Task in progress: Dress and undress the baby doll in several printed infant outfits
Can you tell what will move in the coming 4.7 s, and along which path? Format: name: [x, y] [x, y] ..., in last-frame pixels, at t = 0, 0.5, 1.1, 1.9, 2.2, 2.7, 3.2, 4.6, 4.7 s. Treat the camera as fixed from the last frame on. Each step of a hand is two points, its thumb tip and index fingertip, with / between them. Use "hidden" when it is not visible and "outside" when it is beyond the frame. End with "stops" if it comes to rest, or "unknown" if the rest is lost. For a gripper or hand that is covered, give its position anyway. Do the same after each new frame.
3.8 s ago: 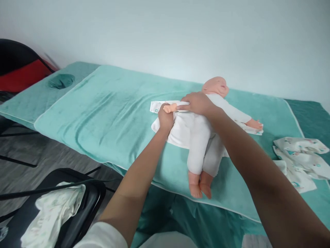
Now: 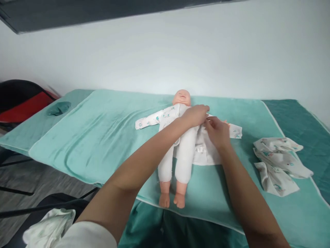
baby doll: [180, 136] [177, 134] [174, 131] [177, 137] stops
white printed baby shirt: [191, 138] [197, 138] [193, 134] [182, 126] stops
left hand: [205, 115]/[208, 112] [207, 116]/[214, 113] [204, 120]/[203, 120] [178, 106]/[180, 106] [156, 130]/[160, 128] [161, 152]/[163, 149] [153, 154]/[154, 153] [161, 123]/[169, 122] [162, 122]/[169, 121]
right hand: [206, 120]/[205, 119] [222, 124]/[224, 130] [234, 115]/[239, 123] [198, 132]/[195, 131] [198, 135]/[196, 133] [193, 152]/[195, 151] [201, 156]/[202, 149] [207, 113]/[207, 122] [209, 121]/[208, 133]

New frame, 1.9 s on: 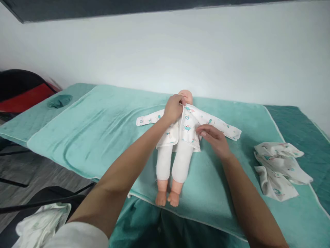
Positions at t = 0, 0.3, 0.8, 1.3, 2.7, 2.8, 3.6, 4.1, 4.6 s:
baby doll: [178, 136] [178, 136] [178, 136] [178, 136] [176, 135] [177, 135] [182, 125] [173, 128] [173, 128]
white printed baby shirt: [184, 125] [180, 126] [181, 126] [181, 126] [180, 126] [181, 126] [185, 116] stops
left hand: [181, 105]/[184, 105] [158, 128]/[161, 126] [161, 150]/[163, 148] [153, 152]/[154, 151] [163, 121]/[171, 121] [164, 121]/[171, 120] [171, 111]/[179, 113] [149, 108]/[155, 107] [143, 114]/[138, 110]
right hand: [201, 133]/[198, 131] [200, 135]/[198, 133] [194, 152]/[196, 152] [201, 156]/[203, 149] [210, 114]/[210, 123] [211, 123]/[209, 134] [200, 116]/[202, 122] [220, 120]/[218, 118] [235, 128]/[246, 124]

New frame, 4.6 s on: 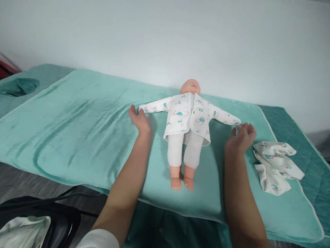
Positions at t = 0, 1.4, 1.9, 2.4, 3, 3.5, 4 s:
white printed baby shirt: [189, 115] [190, 117] [190, 117] [191, 119] [189, 123] stops
white printed baby pants: [276, 165] [276, 165] [276, 165] [276, 165] [271, 168] [180, 242] hidden
left hand: [141, 110]/[134, 105] [161, 137]/[165, 127] [166, 130]/[168, 124] [156, 126]/[155, 122] [153, 148]/[154, 142] [179, 235]/[173, 182] unknown
right hand: [239, 128]/[249, 124] [216, 146]/[216, 137] [210, 141]/[208, 136] [224, 141]/[233, 138] [270, 160]/[287, 159] outside/[158, 202] unknown

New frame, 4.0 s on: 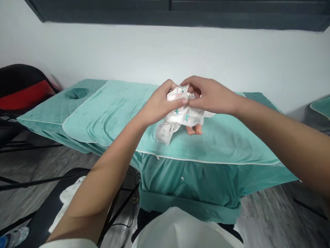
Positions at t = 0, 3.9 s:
white printed baby pants: [179, 112] [192, 109]
left hand: [188, 101]/[180, 94] [196, 87]/[193, 90]
right hand: [187, 104]/[180, 92] [191, 100]/[192, 87]

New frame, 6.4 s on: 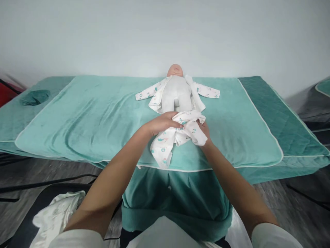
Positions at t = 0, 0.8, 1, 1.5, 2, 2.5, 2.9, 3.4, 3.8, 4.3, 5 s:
white printed baby pants: [177, 135] [171, 123] [169, 118] [172, 117] [171, 116] [171, 117] [177, 114] [176, 116] [178, 126] [180, 134] [176, 136]
left hand: [184, 128]/[187, 122] [174, 107]/[172, 105] [172, 101]/[169, 101] [174, 105]/[172, 105] [169, 96]/[168, 101] [169, 94]/[168, 102] [177, 108]/[172, 103] [171, 109]/[169, 106] [177, 127]/[174, 128] [177, 142]/[176, 143] [166, 138]/[165, 140]

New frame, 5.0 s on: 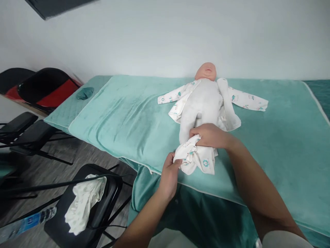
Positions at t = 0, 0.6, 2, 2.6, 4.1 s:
white printed baby pants: [195, 156] [195, 150] [194, 138] [194, 141] [197, 136]
left hand: [182, 157]/[182, 157] [177, 137]/[177, 139] [180, 139]/[182, 144] [182, 142]/[180, 140] [186, 106]/[185, 98]
right hand: [194, 142]/[195, 143] [193, 142]/[196, 141] [195, 128]/[194, 127] [195, 135]/[194, 130] [213, 112]/[215, 112]

